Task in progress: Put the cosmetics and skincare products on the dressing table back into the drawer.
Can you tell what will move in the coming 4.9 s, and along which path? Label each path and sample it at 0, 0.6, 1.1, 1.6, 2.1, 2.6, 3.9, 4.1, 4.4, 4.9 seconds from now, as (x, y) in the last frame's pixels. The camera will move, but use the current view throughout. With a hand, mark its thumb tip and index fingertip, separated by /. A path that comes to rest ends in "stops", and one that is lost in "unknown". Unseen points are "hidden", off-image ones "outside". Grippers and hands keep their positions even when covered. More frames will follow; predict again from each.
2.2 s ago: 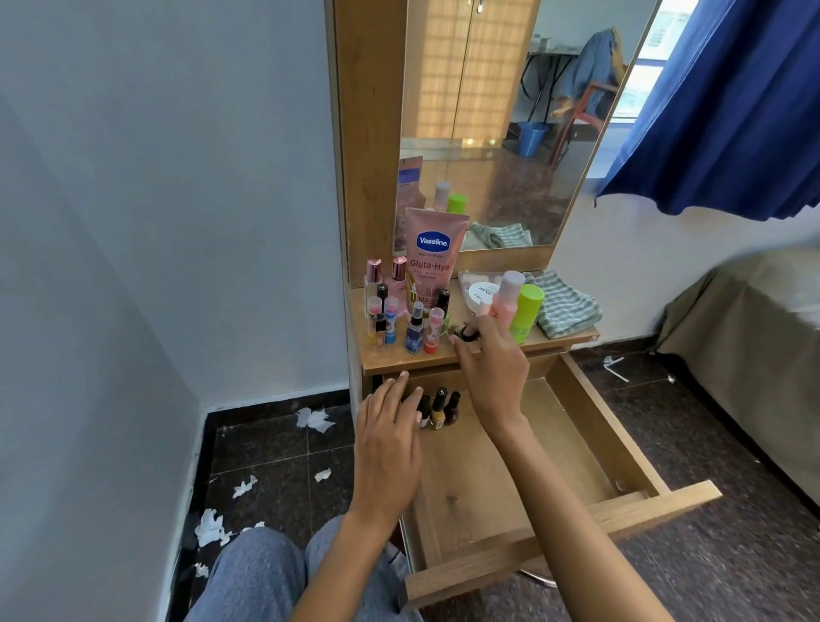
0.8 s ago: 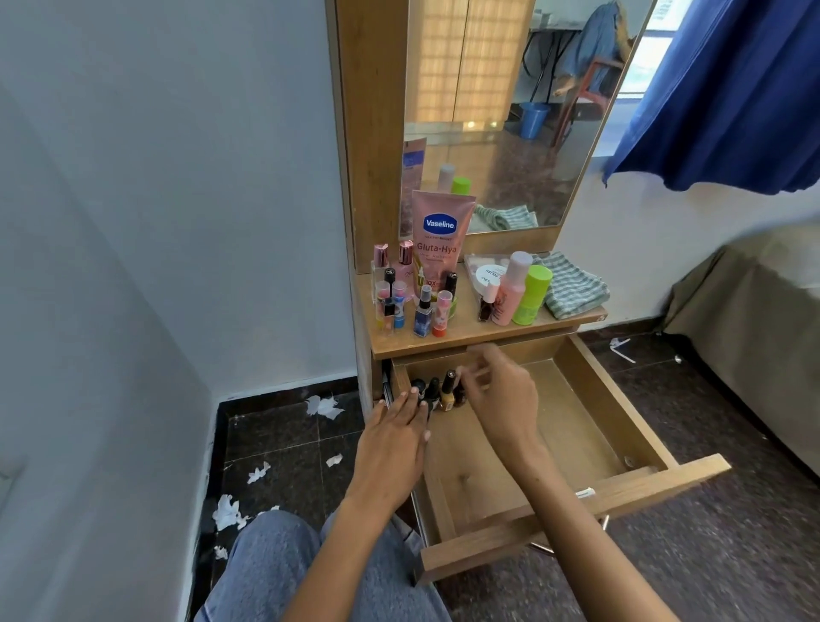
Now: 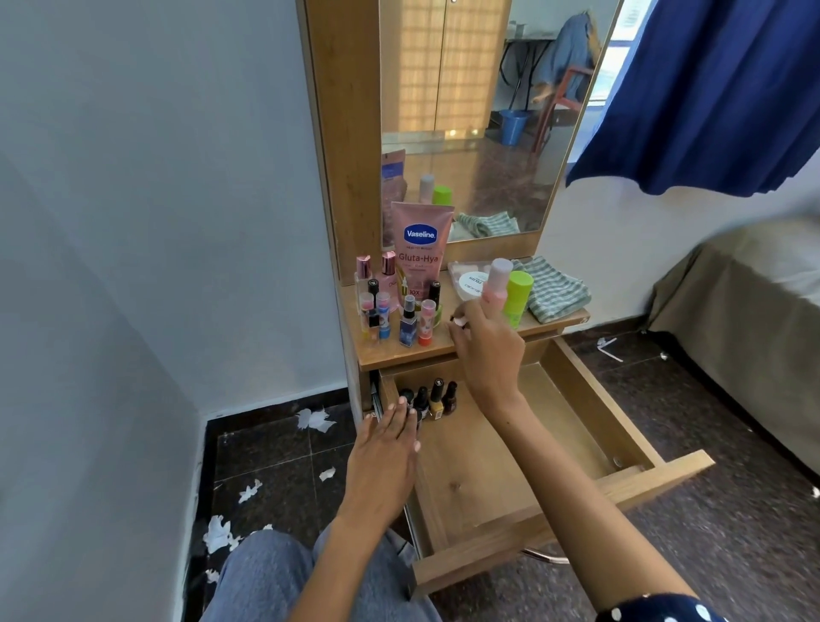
dark nail polish with white cap: (460, 322) (436, 420) (431, 417) stops
green nail polish with black cap: (433, 299) (433, 299) (433, 299) (433, 299) (435, 303) (469, 342) (445, 423) hidden hidden hidden
left hand: (416, 430)/(413, 393) (417, 430)/(415, 394) (418, 430)/(415, 393) (418, 428)/(416, 387) (419, 427)/(414, 382) (419, 428)/(412, 383) (420, 429)/(412, 384) (395, 407)/(397, 378) (356, 369)/(357, 343) (344, 333)/(355, 299)
right hand: (456, 326)/(463, 321) (432, 414)/(436, 406) (428, 412)/(433, 404) (452, 388)/(452, 378) (453, 320)/(432, 280) (472, 333)/(479, 318) (445, 389)/(453, 401) (430, 379)/(428, 389) (406, 383)/(401, 381) (416, 382)/(409, 382)

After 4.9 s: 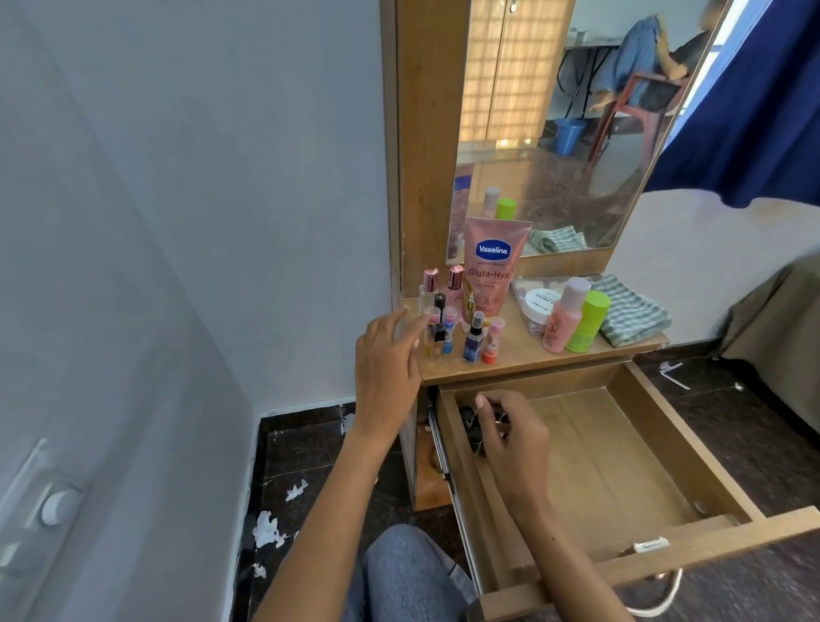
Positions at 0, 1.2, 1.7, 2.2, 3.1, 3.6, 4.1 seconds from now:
clear nail polish with black cap: (439, 309) (434, 307) (426, 308) (413, 321) (564, 442) (527, 439) (532, 433)
left hand: (410, 346)/(422, 313) (425, 307)/(435, 289) (421, 304)/(428, 292) (402, 309)/(406, 299) (483, 426)/(488, 392) (473, 432)/(482, 407) (453, 384)/(447, 355)
right hand: (482, 402)/(476, 401) (483, 401)/(476, 406) (481, 403)/(475, 406) (482, 403)/(476, 406) (546, 434)/(563, 441) (523, 435)/(527, 435) (539, 431)/(535, 416)

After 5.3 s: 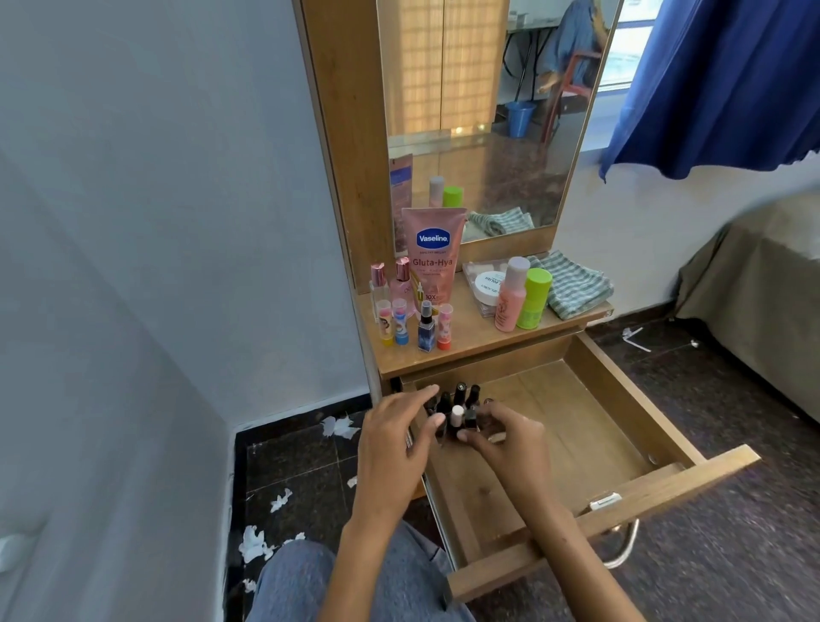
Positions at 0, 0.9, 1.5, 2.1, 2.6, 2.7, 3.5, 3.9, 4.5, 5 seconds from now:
small amber bottle with black cap: (468, 428) (450, 453) stops
yellow lip balm with pink cap: (386, 321) (386, 321) (383, 327) (473, 431) (465, 450) stops
blue lip balm with pink cap: (401, 322) (401, 322) (401, 322) (401, 322) (401, 322) (401, 322) (405, 349) (487, 422) (478, 449) (476, 449)
left hand: (440, 416)/(438, 385) (402, 387)/(401, 364) (383, 335)/(381, 325) (434, 407)/(423, 353) (417, 400)/(411, 364) (416, 389)/(408, 355) (406, 347)/(407, 342) (473, 412)/(463, 368) (434, 351)/(422, 315) (431, 340)/(426, 302)
right hand: (460, 435)/(466, 418) (473, 442)/(461, 425) (464, 418)/(462, 406) (462, 442)/(467, 434) (468, 456)/(462, 455) (471, 454)/(460, 444) (468, 411)/(471, 388) (480, 438)/(487, 429) (490, 455)/(489, 453) (495, 451)/(484, 439)

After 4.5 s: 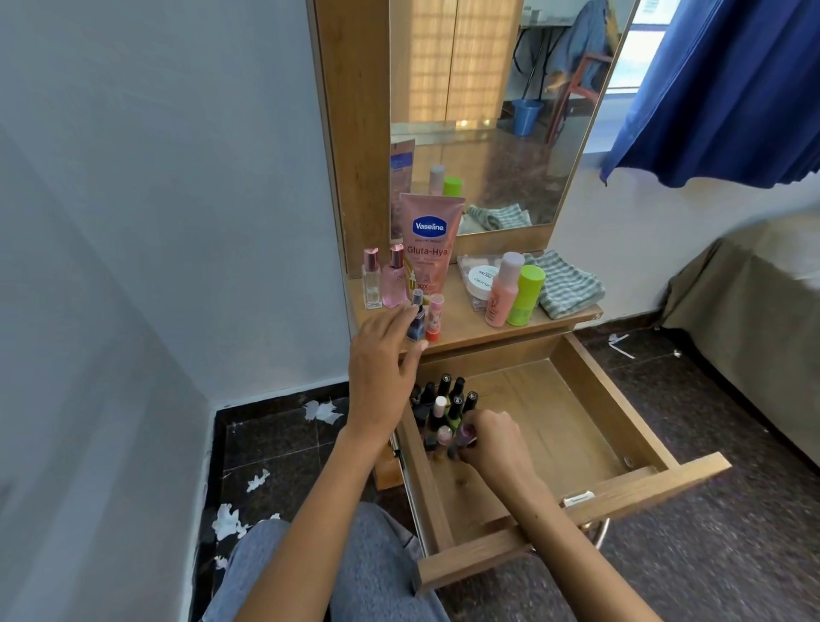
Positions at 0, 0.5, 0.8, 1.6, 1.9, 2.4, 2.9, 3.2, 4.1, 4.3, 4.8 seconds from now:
small dark blue spray bottle: (416, 318) (420, 315) (411, 327) (485, 414) (472, 431) (475, 437) stops
coral lip balm with pink cap: (434, 318) (434, 318) (434, 318) (434, 318) (434, 318) (436, 320) (481, 347) (506, 396) (491, 432) stops
left hand: (422, 340)/(413, 304) (420, 330)/(417, 291) (408, 320)/(405, 311) (430, 377)/(434, 355) (417, 378)/(419, 358) (435, 332)/(435, 298) (486, 352)/(482, 344) (477, 386)/(478, 355) (435, 407)/(436, 387) (437, 409)/(439, 389) (421, 394)/(420, 365)
right hand: (470, 448)/(469, 446) (475, 445)/(465, 432) (472, 408)/(469, 401) (479, 425)/(486, 418) (473, 437)/(478, 432) (478, 447)/(485, 440) (478, 383)/(493, 356) (493, 396)/(503, 412) (490, 440)/(491, 441) (491, 448)/(487, 440) (515, 419)/(498, 400)

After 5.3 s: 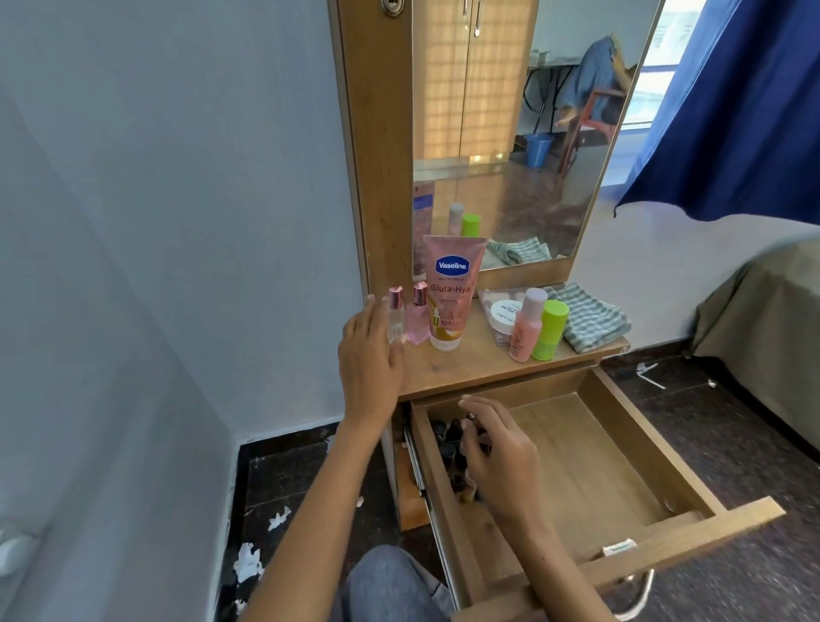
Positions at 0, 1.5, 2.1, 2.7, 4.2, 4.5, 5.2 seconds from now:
clear perfume bottle with rose cap: (396, 314) (504, 472) (494, 510) (473, 498) stops
pink perfume bottle with rose cap: (418, 314) (418, 314) (418, 314) (418, 314) (412, 315) (413, 365) (519, 473)
left hand: (399, 336)/(383, 297) (466, 457)/(466, 411) (451, 447)/(450, 410) (445, 442)/(444, 409) (420, 319)/(408, 305) (416, 376)/(405, 351) (522, 477)/(516, 443)
right hand: (469, 424)/(460, 405) (498, 480)/(505, 461) (488, 497)/(506, 477) (474, 511)/(478, 510) (482, 423)/(477, 415) (479, 419)/(481, 401) (523, 487)/(516, 460)

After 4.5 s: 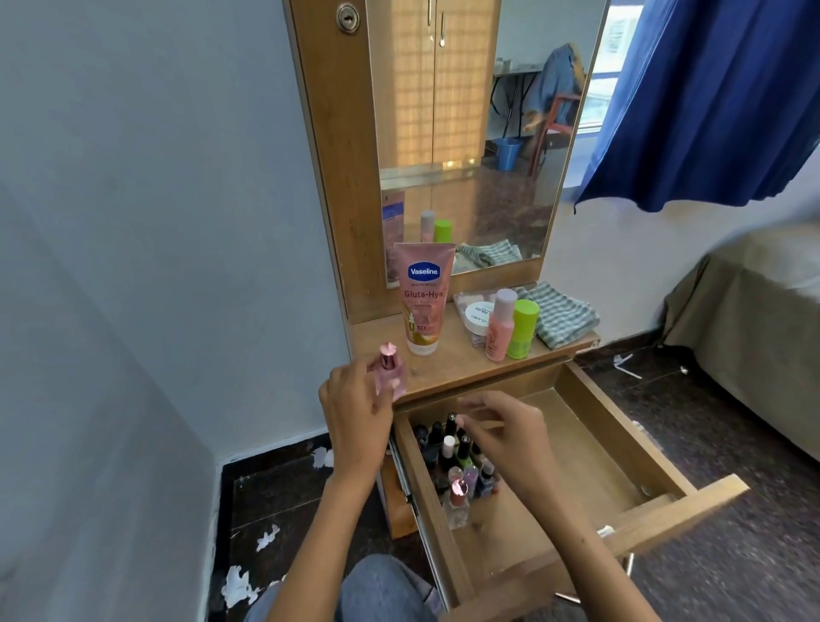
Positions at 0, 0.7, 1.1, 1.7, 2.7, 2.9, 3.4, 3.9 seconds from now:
pink perfume bottle with rose cap: (389, 372) (498, 471) (502, 497) (485, 506) stops
left hand: (394, 382)/(381, 358) (501, 475)/(493, 442) (474, 505)/(466, 465) (460, 505)/(468, 478) (465, 501)/(467, 473) (467, 503)/(466, 473) (466, 474)/(462, 460) (469, 421)/(445, 377)
right hand: (458, 420)/(458, 403) (503, 485)/(494, 458) (509, 505)/(506, 486) (498, 509)/(486, 489) (492, 509)/(493, 489) (493, 511)/(498, 490) (506, 505)/(507, 485) (501, 409)/(502, 403)

